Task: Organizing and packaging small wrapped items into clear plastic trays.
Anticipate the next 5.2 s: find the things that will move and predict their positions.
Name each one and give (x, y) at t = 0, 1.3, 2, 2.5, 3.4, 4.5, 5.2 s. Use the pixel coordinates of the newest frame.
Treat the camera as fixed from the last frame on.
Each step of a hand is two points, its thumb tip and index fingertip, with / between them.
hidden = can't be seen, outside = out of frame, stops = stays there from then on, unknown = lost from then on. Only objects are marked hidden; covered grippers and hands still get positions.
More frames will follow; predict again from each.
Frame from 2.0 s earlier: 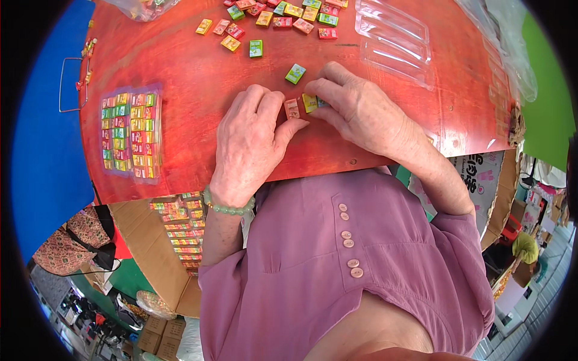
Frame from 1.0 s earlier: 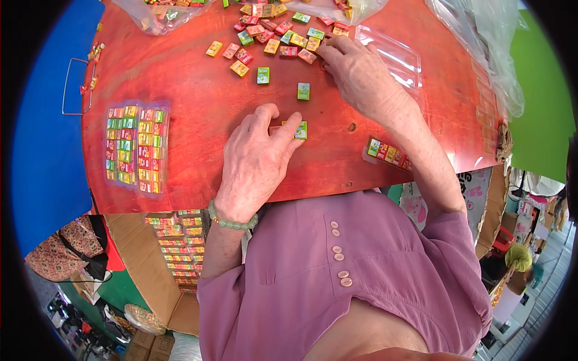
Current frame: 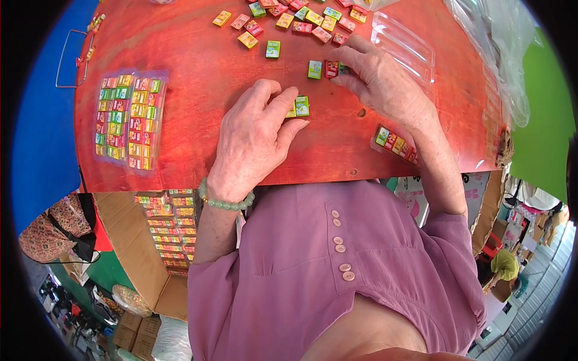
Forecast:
yellow wrapped candy: (291, 110) (268, 115) (269, 114) (269, 113) hidden (404, 87) (384, 72)
green wrapped candy: (302, 106) (280, 112) (281, 110) (280, 110) (299, 104) hidden (393, 77)
red wrapped candy: (331, 69) (292, 107) (292, 107) (292, 107) (313, 102) (418, 92) (408, 82)
green wrapped candy: (343, 68) (306, 104) (306, 104) (306, 104) (326, 102) (425, 96) (415, 87)
green wrapped candy: (314, 69) (314, 69) (314, 69) (318, 72) hidden (432, 100) (422, 92)
pink wrapped candy: (322, 34) (322, 35) (332, 67) hidden hidden hidden (429, 96)
left hand: (298, 120)/(293, 91) (272, 126)/(266, 100) (274, 125)/(268, 99) (274, 124)/(268, 98) (299, 114)/(300, 92) (400, 97)/(404, 83) (376, 90)/(385, 62)
right hand: (339, 81)/(325, 54) (330, 49)/(319, 34) (333, 76)/(330, 55) (324, 82)/(320, 62) (331, 110)/(326, 89) (419, 107)/(423, 87) (414, 106)/(422, 84)

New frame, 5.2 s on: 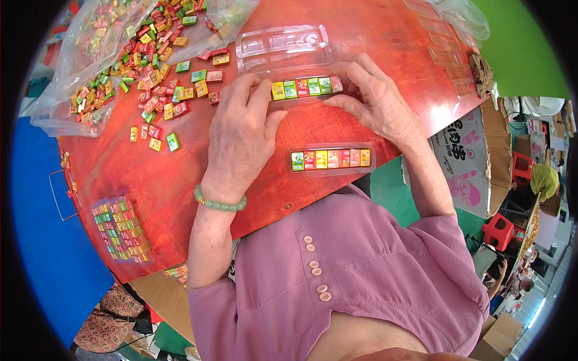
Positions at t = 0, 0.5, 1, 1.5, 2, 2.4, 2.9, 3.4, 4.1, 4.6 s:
red wrapped candy: (302, 88) (299, 88) (295, 111) (296, 123) hidden hidden hidden hidden hidden hidden
green wrapped candy: (313, 87) (311, 87) (307, 110) (306, 120) hidden hidden hidden hidden hidden hidden
green wrapped candy: (325, 86) (322, 86) (320, 110) (318, 116) hidden hidden hidden hidden hidden hidden
pink wrapped candy: (336, 84) (333, 86) (332, 99) (330, 113) hidden hidden hidden hidden hidden hidden
clear tray filled with candies: (331, 159) (331, 159) (331, 159) (328, 162) (319, 157) (316, 126) (281, 158) (205, 206) (182, 219) (183, 221)
clear plastic tray: (300, 90) (298, 90) (300, 110) (303, 120) (307, 124) (314, 112) hidden hidden hidden hidden
left hand: (280, 113)/(270, 82) (274, 124)/(265, 91) (284, 135)/(278, 109) (290, 141)/(282, 115) (318, 154)/(290, 119) (305, 145)/(295, 108) (277, 166)/(259, 131) (217, 210)/(186, 194) (192, 227)/(158, 222) (150, 222)/(128, 219)
right hand: (332, 101)/(329, 72) (340, 102)/(335, 83) (342, 115)/(333, 99) (342, 176)/(339, 142) (342, 155)/(328, 144) (337, 131)/(318, 115) (299, 155)/(274, 139) (225, 221)/(199, 199) (172, 213)/(158, 198) (197, 218)/(170, 214)

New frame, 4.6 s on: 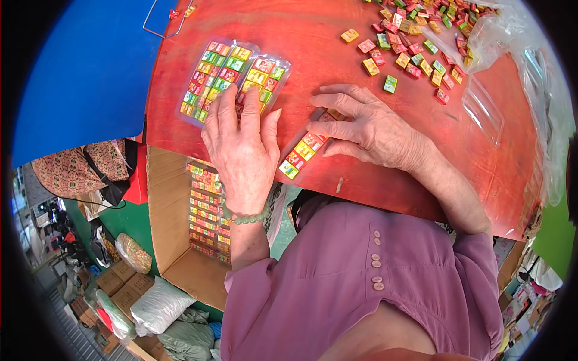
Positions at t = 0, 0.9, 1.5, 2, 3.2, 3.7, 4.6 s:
clear tray filled with candies: (309, 144) (298, 108) (287, 121) stops
yellow wrapped candy: (350, 35) (350, 35) (375, 58) (395, 79) stops
red wrapped candy: hidden hidden hidden hidden (390, 137) (393, 148) hidden
green wrapped candy: hidden hidden hidden (405, 130) (405, 130) (405, 130) (409, 148)
green wrapped candy: hidden hidden (405, 124) (455, 176) stops
red wrapped candy: hidden hidden hidden hidden hidden (429, 154) (439, 140)
green wrapped candy: hidden hidden (384, 87) hidden (401, 116) stops
left hand: (272, 114)/(253, 89) (317, 117)/(314, 86) (370, 60)/(371, 35) (392, 114)/(406, 89) (385, 146)/(389, 128) (388, 155)/(393, 136) (399, 154)/(408, 136)
right hand: (331, 154)/(310, 127) (339, 113)/(329, 82) (400, 109)/(389, 86) (435, 133)/(432, 114) (437, 155)/(438, 143) (425, 161)/(432, 145) (433, 147)/(440, 130)

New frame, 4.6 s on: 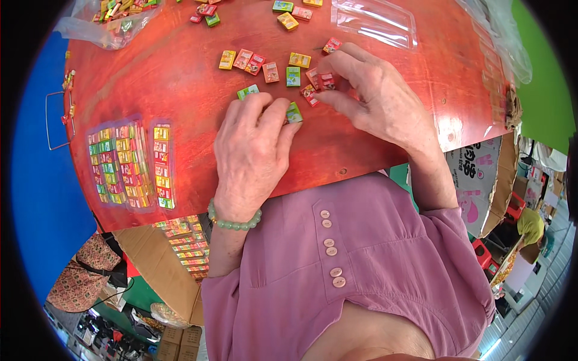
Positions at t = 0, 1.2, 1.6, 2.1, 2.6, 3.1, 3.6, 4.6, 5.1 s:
red wrapped candy: hidden (266, 119) (267, 117) hidden hidden hidden hidden (345, 22) (343, 22)
green wrapped candy: (294, 113) (276, 114) (279, 112) (347, 117) (359, 114) (357, 120) (367, 27) (356, 24) (354, 25)
green wrapped candy: (293, 77) (293, 77) (293, 77) (293, 77) (367, 111) (363, 116) (373, 27) (365, 28) (362, 29)
yellow wrapped candy: hidden (379, 107) (379, 107) (379, 107) (382, 107) (379, 114) (396, 28) (384, 29) (382, 29)
green wrapped candy: hidden (388, 73) (385, 105) (384, 105) (386, 107) hidden hidden (385, 36) hidden
red wrapped candy: (327, 82) (398, 74) (396, 106) (402, 105) hidden hidden hidden hidden hidden
pink wrapped candy: (314, 78) (319, 67) stops
left hand: (291, 124)/(286, 102) (274, 125)/(267, 103) (275, 122)/(269, 102) (342, 129)/(340, 107) (356, 129)/(355, 98) (345, 131)/(355, 105) (355, 35)/(366, 17) (337, 39)/(343, 11) (336, 57)/(340, 14)
right hand: (324, 95)/(322, 71) (394, 82)/(394, 64) (391, 116)/(390, 93) (399, 120)/(400, 93) (376, 125)/(370, 89) (367, 130)/(373, 106) (384, 38)/(387, 18) (383, 58)/(386, 26) (368, 76)/(379, 27)

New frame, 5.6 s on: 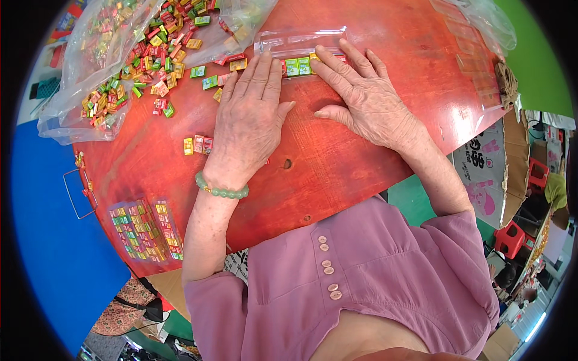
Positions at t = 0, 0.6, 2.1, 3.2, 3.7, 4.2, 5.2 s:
clear plastic tray: (301, 67) (300, 67) (359, 118) (165, 220) (163, 221) (164, 229) (164, 229)
yellow wrapped candy: (239, 128) (239, 128) (239, 128) (239, 128) (239, 128) (247, 140) (249, 139)
green wrapped candy: (210, 171) (210, 171) (210, 171) (210, 171) (210, 171) (215, 171) (226, 170)
red wrapped candy: (264, 108) (264, 108) (264, 108) (264, 108) (264, 108) (277, 118) (302, 137)
left hand: (287, 104)/(276, 62) (287, 104)/(275, 60) (347, 134)/(340, 105) (186, 231)/(169, 224) (179, 222)/(162, 215) (225, 171)/(212, 152) (240, 171)/(221, 164)
right hand: (317, 117)/(313, 60) (315, 119)/(312, 62) (368, 58)/(362, 46) (370, 60)/(365, 50) (303, 115)/(287, 95) (280, 151)/(258, 131) (300, 145)/(290, 120)

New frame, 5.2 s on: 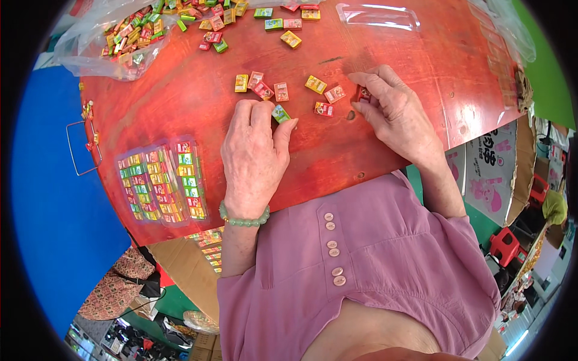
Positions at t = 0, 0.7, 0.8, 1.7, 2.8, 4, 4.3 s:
yellow wrapped candy: (316, 85) (316, 85) (316, 85) (321, 91) (310, 109) (299, 118) (299, 118)
red wrapped candy: (323, 109) (323, 109) (323, 109) (313, 107) (299, 118) (282, 128) (282, 129)
pink wrapped candy: (335, 94) (336, 95) (337, 94) (332, 87) (319, 103) (310, 111) (310, 111)
red wrapped candy: (363, 95) hidden hidden hidden hidden (324, 107) (324, 107)
pink wrapped candy: (281, 91) (285, 95) (284, 95) hidden hidden (282, 133) (283, 134)
red wrapped candy: (264, 90) (264, 90) (264, 90) (264, 90) (264, 90) (325, 81) (296, 70)
left hand: (290, 122)/(271, 111) (282, 106)/(280, 83) (282, 106)/(280, 85) (313, 115)/(295, 100) (303, 128)/(293, 108) (292, 137)/(277, 114) (293, 138)/(278, 117)
right hand: (357, 103)/(351, 77) (335, 99)/(331, 81) (337, 99)/(331, 81) (335, 94)/(322, 77) (325, 115)/(314, 95) (341, 85)/(334, 70) (312, 76)/(305, 61)

